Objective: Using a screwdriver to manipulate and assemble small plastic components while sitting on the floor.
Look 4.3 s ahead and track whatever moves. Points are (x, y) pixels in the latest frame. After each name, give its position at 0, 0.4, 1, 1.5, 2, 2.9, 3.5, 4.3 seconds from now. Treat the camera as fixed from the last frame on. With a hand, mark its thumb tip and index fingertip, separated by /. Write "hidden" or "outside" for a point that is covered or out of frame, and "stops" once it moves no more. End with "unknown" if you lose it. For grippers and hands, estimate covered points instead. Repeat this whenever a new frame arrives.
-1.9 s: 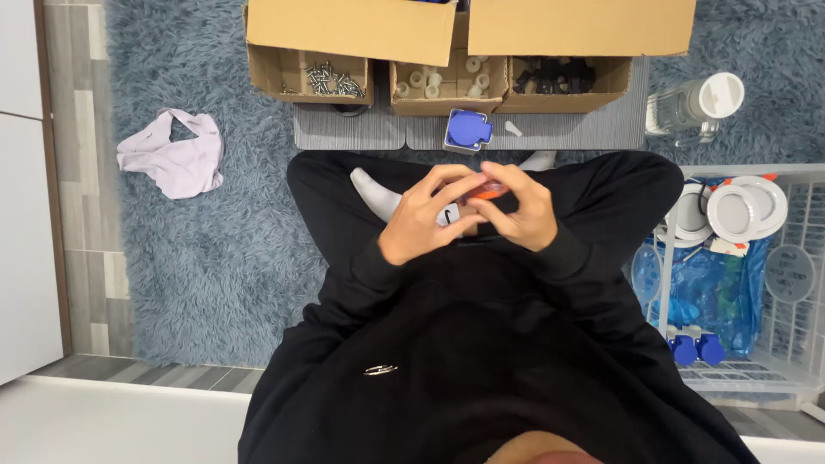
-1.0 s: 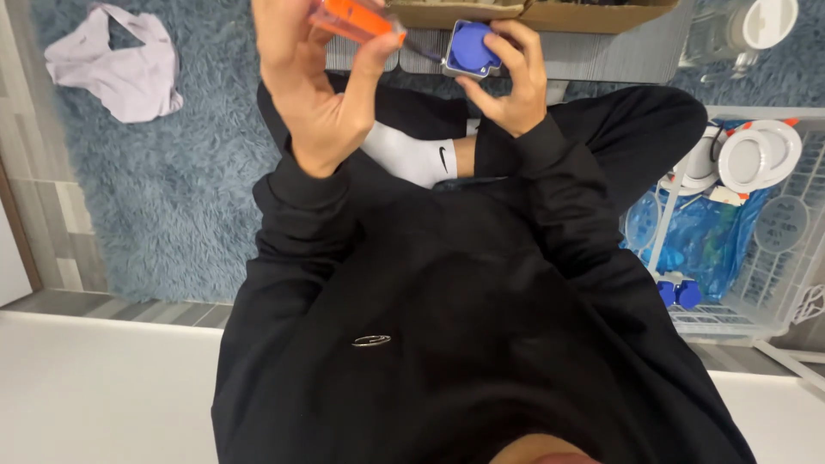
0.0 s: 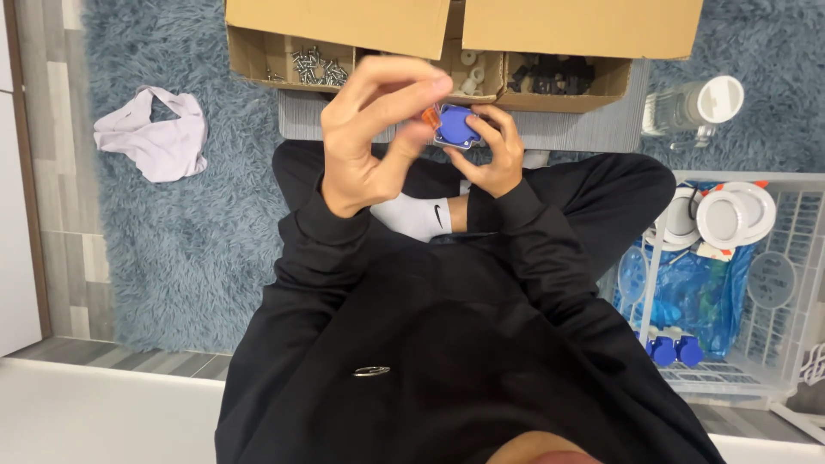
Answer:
left hand: (440, 125)/(448, 88) (423, 108)/(442, 73) (430, 123)/(450, 76) (418, 105)/(427, 65) (442, 118)/(438, 75) (447, 123)/(443, 71) (461, 134)/(439, 74) (433, 119)/(447, 86)

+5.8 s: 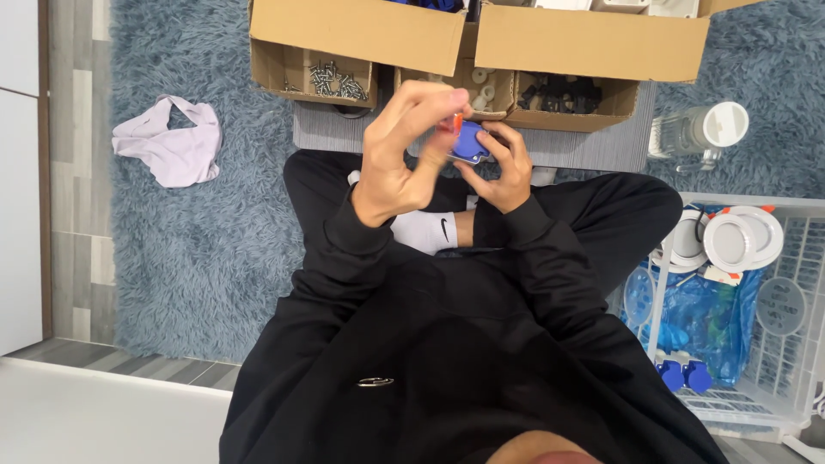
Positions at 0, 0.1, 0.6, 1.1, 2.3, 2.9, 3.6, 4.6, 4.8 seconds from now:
orange-handled screwdriver: (454, 124) (451, 125) (445, 118) (455, 131) (353, 211) (388, 213) (389, 213) (351, 192) (290, 154)
left hand: (461, 135)/(466, 98) (481, 142)/(463, 98) (462, 140)/(446, 84) (473, 150)/(469, 103) (371, 229)/(307, 172) (403, 232)/(370, 173) (403, 235)/(370, 183) (365, 205)/(295, 155) (326, 163)/(210, 125)
right hand: (459, 161)/(479, 132) (458, 161)/(480, 132) (457, 162)/(479, 131) (457, 160)/(478, 131) (515, 352)/(487, 334) (489, 391)/(496, 372) (563, 423)/(543, 394) (512, 422)/(483, 399) (500, 409)/(471, 386)

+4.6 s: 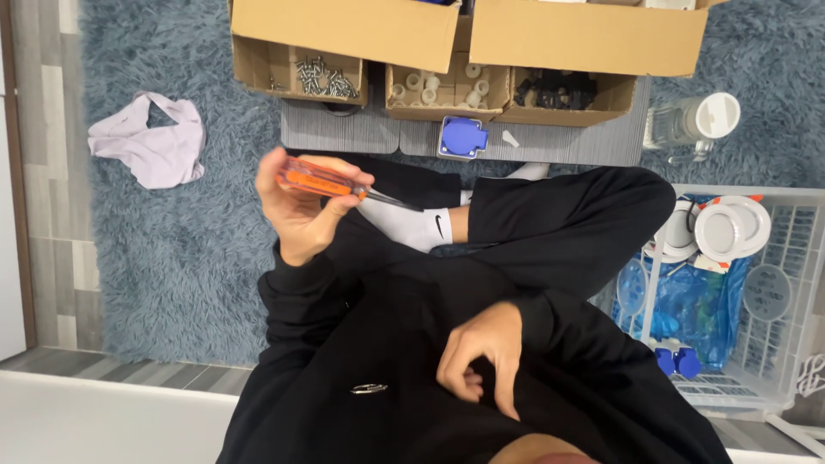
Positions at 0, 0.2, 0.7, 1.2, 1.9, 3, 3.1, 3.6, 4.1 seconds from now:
orange-handled screwdriver: (342, 187) (276, 149) (229, 91) (227, 92) (224, 94) (314, 205) (322, 202) stops
small metal screw: hidden hidden hidden hidden (319, 68) (462, 203) (464, 205) (457, 200) (464, 198)
left hand: (357, 199)/(282, 150) (315, 157)/(188, 122) (276, 77)/(183, 81) (294, 72)/(242, 67) (254, 82)/(147, 102) (325, 216)/(196, 190) (334, 207)/(216, 184) (337, 205)/(228, 184) (345, 202)/(230, 181)
right hand: (510, 413)/(481, 392) (497, 400)/(469, 378) (502, 396)/(470, 374) (501, 396)/(468, 374) (486, 376)/(461, 375) (487, 197)/(453, 178) (480, 199)/(455, 186) (458, 206)/(452, 189) (476, 197)/(477, 190)

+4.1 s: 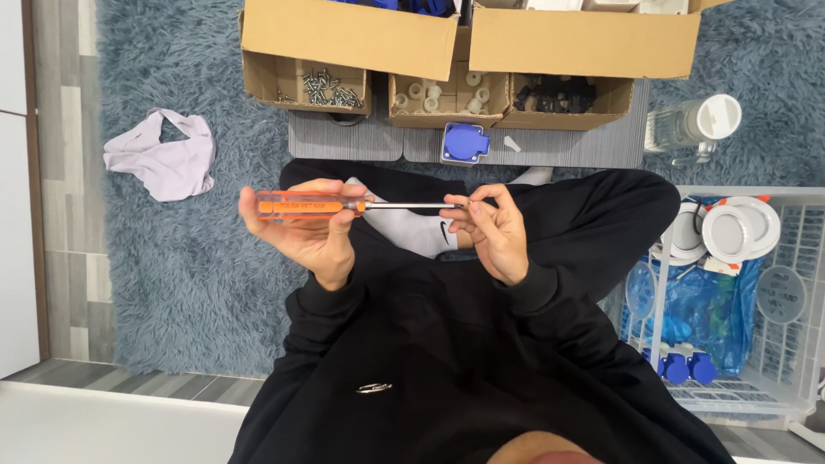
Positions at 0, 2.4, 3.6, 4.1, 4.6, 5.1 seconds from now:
orange-handled screwdriver: (333, 206) hidden (433, 97) (430, 99) (430, 96) (433, 106)
blue-lidded socket box: (464, 143) (456, 158) stops
right hand: (476, 205)/(476, 198) (437, 174)/(448, 181) stops

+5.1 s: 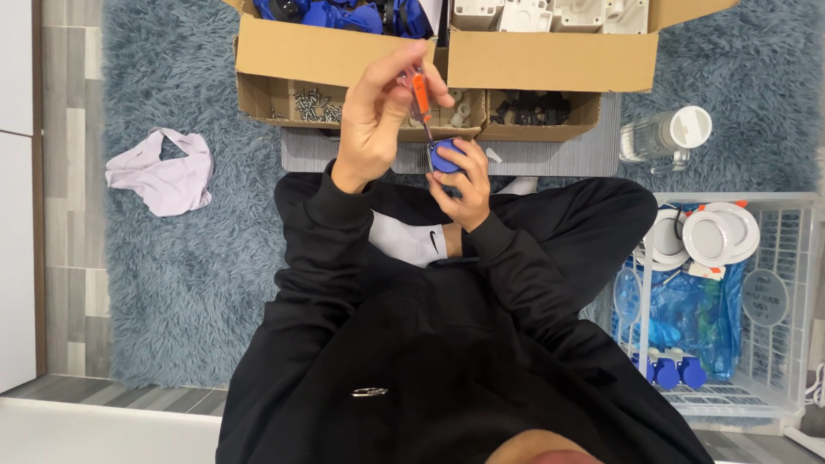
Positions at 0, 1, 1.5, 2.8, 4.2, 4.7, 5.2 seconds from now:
left hand: (413, 92)/(425, 47) (415, 88)/(431, 51) (413, 86)/(427, 45) (439, 93)/(435, 46) (448, 99)/(440, 54) stops

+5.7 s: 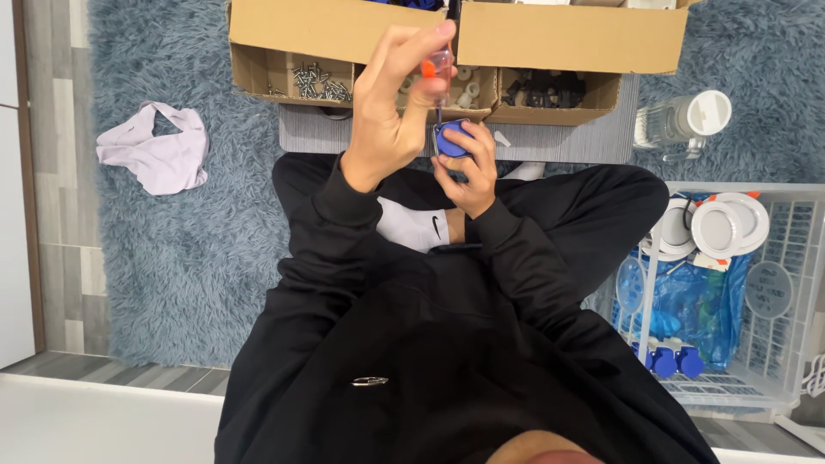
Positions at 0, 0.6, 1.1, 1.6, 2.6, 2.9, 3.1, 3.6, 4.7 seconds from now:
orange-handled screwdriver: (436, 75) (435, 77) (441, 74) (445, 77) (440, 72) (451, 73) (449, 72) (447, 67) (447, 233)
blue-lidded socket box: (452, 139) (452, 138) (452, 138) (452, 138) (452, 138) (452, 137) (452, 137) (452, 137) (472, 147)
left hand: (452, 79)/(450, 31) (448, 81)/(446, 30) (457, 89)/(453, 36) (458, 84)/(460, 39) (461, 86)/(450, 37) (458, 90)/(458, 37) (471, 94)/(459, 35) (463, 97)/(443, 25) (452, 234)/(454, 245)
right hand: (434, 158)/(444, 164) (434, 157)/(444, 163) (433, 158)/(444, 164) (434, 158)/(444, 163) (434, 157)/(444, 163) (433, 156)/(445, 163) (433, 156)/(445, 163) (436, 157)/(447, 163) (453, 165)/(490, 133)

